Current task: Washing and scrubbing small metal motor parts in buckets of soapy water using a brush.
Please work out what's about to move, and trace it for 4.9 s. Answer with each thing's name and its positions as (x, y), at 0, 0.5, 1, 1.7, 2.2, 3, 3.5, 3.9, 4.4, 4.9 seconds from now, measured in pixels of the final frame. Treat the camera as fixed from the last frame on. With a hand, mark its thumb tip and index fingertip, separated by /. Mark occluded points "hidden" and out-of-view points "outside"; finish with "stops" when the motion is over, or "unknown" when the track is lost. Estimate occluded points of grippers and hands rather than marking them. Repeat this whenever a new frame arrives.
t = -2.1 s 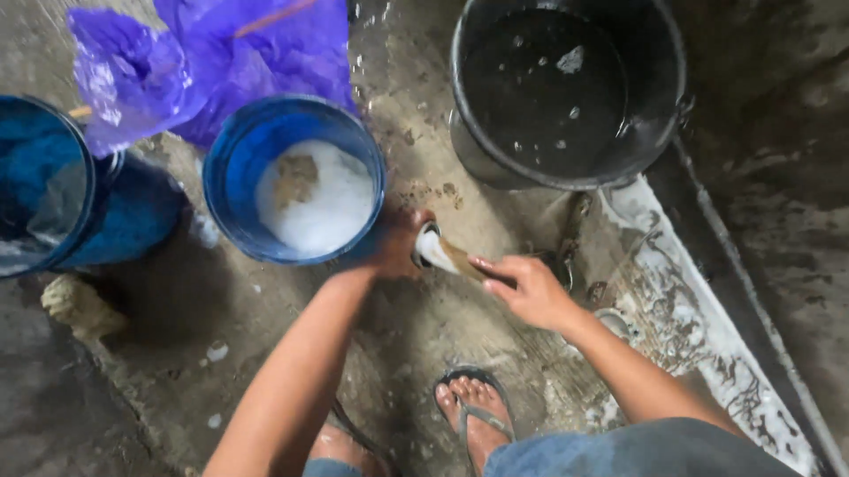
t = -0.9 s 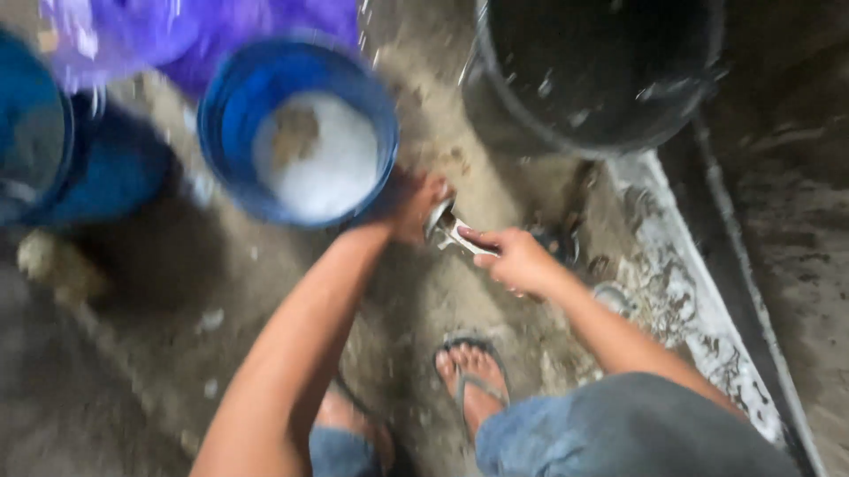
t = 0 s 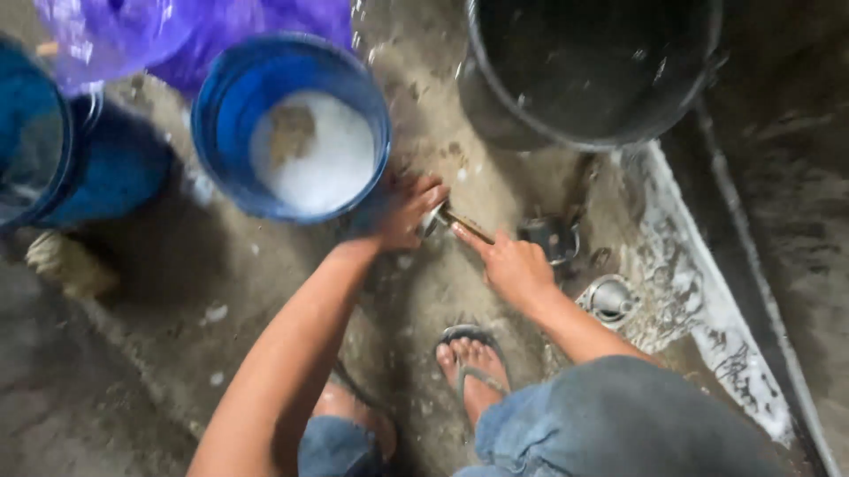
wooden-handled scrub brush: (480, 235) (476, 252) (484, 258) (480, 268) (469, 259) (475, 250) (479, 222) (478, 261) (478, 223) (480, 232)
left hand: (414, 243)/(446, 195) (413, 231)/(427, 207) (415, 232)/(441, 183) (415, 238)/(438, 195) (406, 232)/(425, 211) (426, 218)/(441, 182) (432, 232)/(437, 179) (418, 237)/(447, 183) (424, 241)/(437, 181) (453, 182)/(444, 179)
right hand: (491, 261)/(457, 231) (475, 267)/(450, 245) (468, 258)/(455, 240) (467, 268)/(451, 245) (468, 273)/(447, 252) (460, 248)/(447, 227) (484, 261)/(450, 214) (459, 260)/(453, 235) (489, 269)/(455, 218) (491, 256)/(460, 222)

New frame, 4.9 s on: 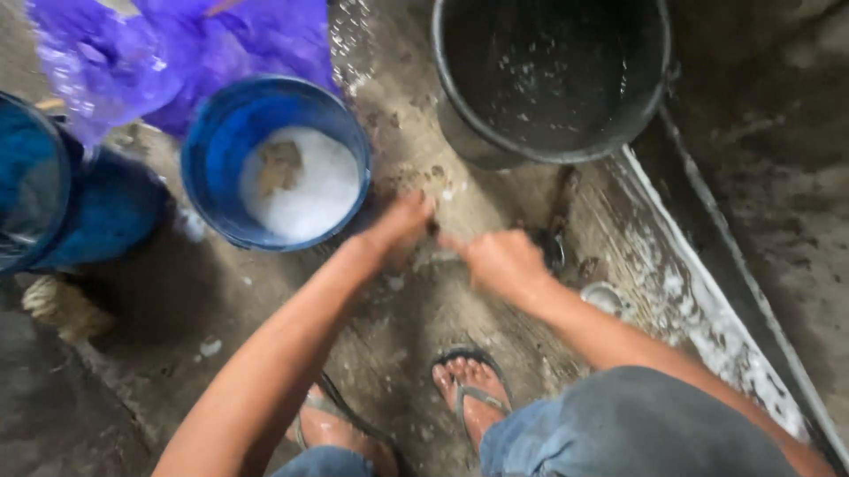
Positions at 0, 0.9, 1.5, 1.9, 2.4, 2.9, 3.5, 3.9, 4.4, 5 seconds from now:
wooden-handled scrub brush: (467, 249) (477, 241) (463, 258) (464, 257) (465, 248) (459, 251) (464, 265) (487, 285) (503, 290) (503, 290)
silver metal motor end cap: (426, 225) (423, 213) (417, 228) (418, 230) (428, 248) (414, 244) (418, 240) (416, 233) (447, 197) (463, 178)
left hand: (439, 203)/(431, 201) (421, 232)/(423, 216) (416, 226)/(415, 217) (418, 252)/(410, 217) (423, 272)/(420, 223) (410, 273)/(421, 217) (412, 262)/(426, 212) (407, 262)/(420, 211) (447, 230)/(444, 163) (487, 203)/(445, 139)
right hand: (479, 272)/(446, 241) (468, 256)/(447, 237) (457, 271)/(436, 249) (457, 272)/(442, 251) (482, 261)/(450, 252) (466, 264)/(435, 245) (454, 276)/(433, 254) (481, 291)/(458, 272) (506, 69)/(509, 79) (476, 111)/(462, 145)

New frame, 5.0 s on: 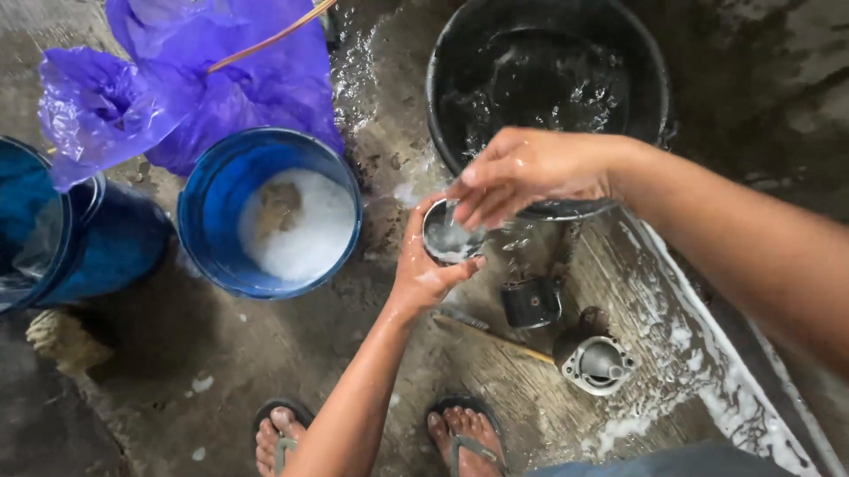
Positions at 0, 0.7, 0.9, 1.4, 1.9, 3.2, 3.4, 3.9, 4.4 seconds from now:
silver metal motor end cap: (452, 232) (451, 230) (450, 234) (433, 226) (444, 228) hidden hidden hidden hidden
left hand: (476, 259)/(436, 192) (421, 206)/(455, 215) (424, 214)/(465, 210) (410, 206)/(424, 212) (439, 219)/(444, 215) (437, 203)/(469, 206) (424, 209)/(457, 212) (433, 221)/(459, 225) (411, 229)/(435, 231)
right hand: (459, 175)/(448, 205) (484, 145)/(467, 186) (445, 165)/(443, 187) (495, 123)/(482, 156) (502, 116)/(499, 119) (513, 171)/(527, 158) (521, 158)/(519, 153) (521, 173)/(524, 167) (489, 157)/(490, 162)

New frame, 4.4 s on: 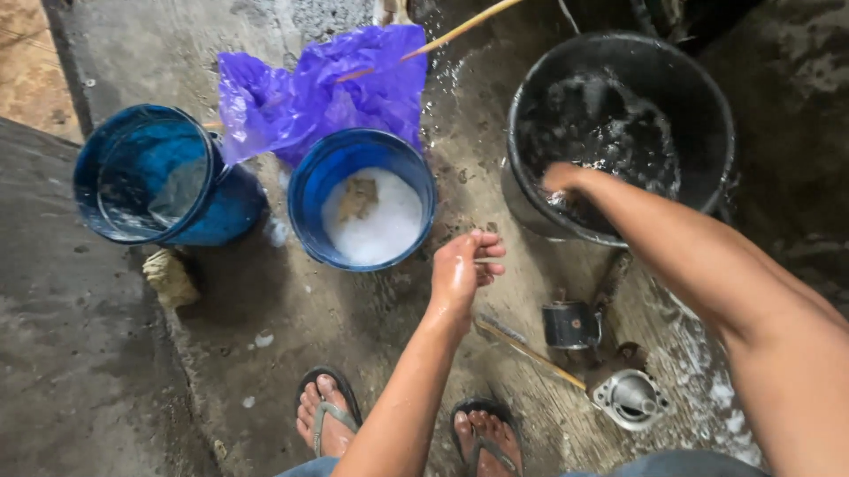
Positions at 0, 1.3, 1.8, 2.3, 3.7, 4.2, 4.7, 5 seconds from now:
silver metal motor end cap: hidden (465, 283) (476, 281) (590, 321) hidden hidden hidden hidden
black cylindrical motor housing: (570, 325) (570, 325) (570, 325) hidden (572, 331) (528, 292) (497, 263) (479, 281)
left hand: (475, 235)/(495, 241) (450, 257)/(465, 258) (457, 246)/(480, 252) (516, 271)/(538, 284) (585, 333)/(542, 287) (541, 280)/(538, 276) (492, 215)/(525, 233) (472, 246)/(491, 258)

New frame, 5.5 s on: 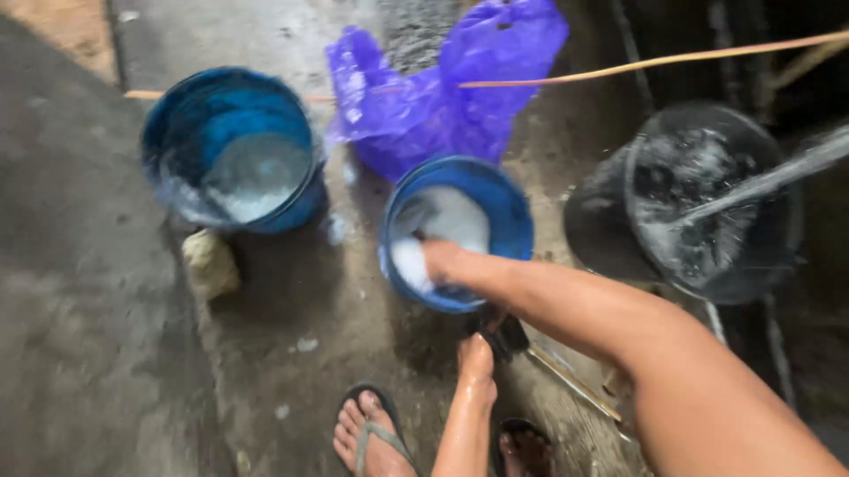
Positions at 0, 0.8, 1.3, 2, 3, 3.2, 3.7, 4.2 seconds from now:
black cylindrical motor housing: (503, 337) (515, 350) (514, 356) (518, 345) (568, 342) (560, 348) (579, 368) (609, 385)
tan sponge: hidden hidden hidden hidden (587, 362) (602, 333) (581, 364) (618, 402)
left hand: (495, 324)/(501, 318) (519, 313)/(518, 317) (520, 311)/(520, 321) (513, 311)/(515, 317) (570, 333)/(549, 314) (559, 340)/(539, 313) (585, 317)/(581, 321) (578, 323)/(603, 338)
right hand: (424, 281)/(427, 263) (477, 272)/(479, 259) (440, 241)/(444, 242) (456, 273)/(454, 265) (551, 362)/(594, 339) (555, 339)/(586, 326) (571, 368)/(571, 369) (605, 402)/(601, 393)

